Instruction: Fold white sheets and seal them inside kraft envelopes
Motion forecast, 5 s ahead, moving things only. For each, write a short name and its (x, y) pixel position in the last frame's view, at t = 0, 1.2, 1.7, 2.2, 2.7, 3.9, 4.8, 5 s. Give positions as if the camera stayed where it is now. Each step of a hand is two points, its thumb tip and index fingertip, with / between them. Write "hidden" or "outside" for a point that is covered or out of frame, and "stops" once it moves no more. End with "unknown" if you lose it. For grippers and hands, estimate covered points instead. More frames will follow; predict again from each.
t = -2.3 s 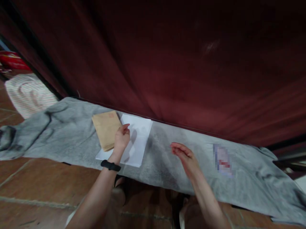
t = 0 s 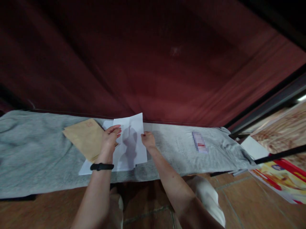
white paper sheet: (129, 141) (162, 147) (163, 145) (163, 146) (163, 144) (164, 141) (165, 144) (164, 142)
left hand: (120, 129)/(120, 127) (151, 142)/(150, 135) (164, 144)/(161, 136) (158, 144)/(154, 136) (169, 154)/(168, 146) (157, 158)/(157, 156) (158, 155)/(156, 156) (157, 149)/(155, 153)
right hand: (143, 135)/(141, 138) (167, 144)/(165, 137) (164, 144)/(163, 136) (172, 141)/(174, 134) (163, 137)/(162, 132) (174, 164)/(167, 153) (179, 151)/(179, 153) (177, 146)/(177, 150)

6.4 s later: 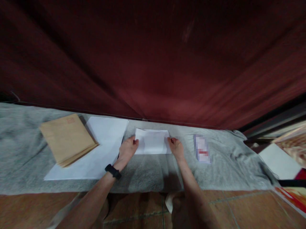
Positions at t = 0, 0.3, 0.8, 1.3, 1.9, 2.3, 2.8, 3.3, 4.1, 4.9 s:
left hand: (136, 141)/(136, 143) (137, 140)/(136, 142) (137, 141)/(136, 142) (137, 142)/(134, 141) (137, 141)/(134, 140) (138, 141)/(135, 138) (152, 146)/(152, 137) (145, 145)/(143, 136) (145, 146)/(142, 136) (157, 151)/(159, 142)
right hand: (169, 139)/(169, 144) (169, 140)/(169, 143) (170, 141)/(171, 144) (170, 142)/(172, 141) (150, 149)/(152, 140) (150, 149)/(152, 140) (155, 148)/(155, 139) (167, 144)/(170, 137) (156, 142)/(159, 134) (167, 142)/(169, 135)

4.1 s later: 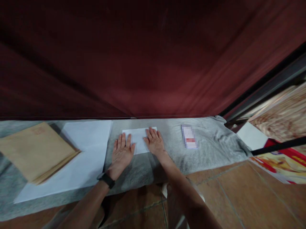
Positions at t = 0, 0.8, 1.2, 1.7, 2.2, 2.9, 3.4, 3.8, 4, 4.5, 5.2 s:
white paper sheet: (140, 141) (139, 141) (141, 141) (144, 140) (153, 149) (141, 147) stops
left hand: (133, 145)/(129, 136) (146, 148)/(147, 138) (144, 154)/(144, 143) (137, 148)/(137, 138) (137, 142)/(135, 131) (133, 146)/(134, 144) (128, 147)/(129, 146) (146, 146)/(144, 136) (147, 146)/(143, 136) (141, 147)/(139, 137) (146, 161)/(146, 149)
right hand: (145, 139)/(147, 130) (156, 137)/(157, 130) (159, 138)/(159, 136) (157, 138)/(159, 139) (167, 135)/(165, 135) (137, 150)/(137, 139) (139, 151)/(143, 140) (142, 152)/(142, 141) (145, 150)/(144, 139) (147, 142)/(148, 134) (142, 137)/(144, 130)

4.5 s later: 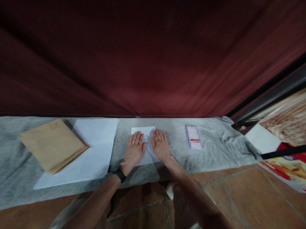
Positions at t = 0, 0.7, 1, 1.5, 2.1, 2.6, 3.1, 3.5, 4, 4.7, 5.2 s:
left hand: (145, 145)/(144, 136) (150, 159)/(151, 147) (143, 154)/(143, 142) (139, 147)/(138, 137) (144, 145)/(142, 136) (143, 146)/(142, 137) (144, 146)/(142, 137) (145, 146)/(143, 137) (152, 151)/(152, 142) (147, 147)/(147, 137) (141, 144)/(140, 135)
right hand: (151, 140)/(152, 133) (147, 135)/(149, 129) (148, 140)/(151, 131) (141, 158)/(142, 146) (158, 145)/(158, 138) (158, 146)/(157, 146) (156, 148)/(159, 154) (155, 149)/(155, 144) (159, 151)/(156, 144) (151, 144)/(152, 135) (155, 141)/(157, 133)

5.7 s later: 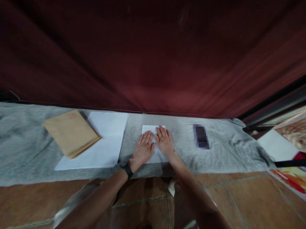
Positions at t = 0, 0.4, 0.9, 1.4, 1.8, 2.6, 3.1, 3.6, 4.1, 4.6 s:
white paper sheet: (154, 143) (154, 144) (155, 143) (155, 142) (155, 141) (156, 143) (153, 145) (154, 144) (153, 144) (160, 131)
left hand: (153, 144)/(153, 135) (146, 144)/(145, 134) (157, 164)/(160, 153) (153, 162)/(160, 152) (144, 156)/(153, 150) (152, 154)/(156, 147) (154, 147)/(154, 137) (153, 142)/(153, 132) (148, 138)/(144, 129) (128, 125)/(127, 118)
right hand: (156, 136)/(157, 129) (161, 136)/(163, 129) (164, 140)/(165, 133) (167, 145)/(165, 137) (170, 158)/(163, 149) (165, 144)/(160, 139) (165, 139)/(165, 136) (161, 140)/(163, 132) (162, 140)/(161, 140) (165, 143)/(157, 138)

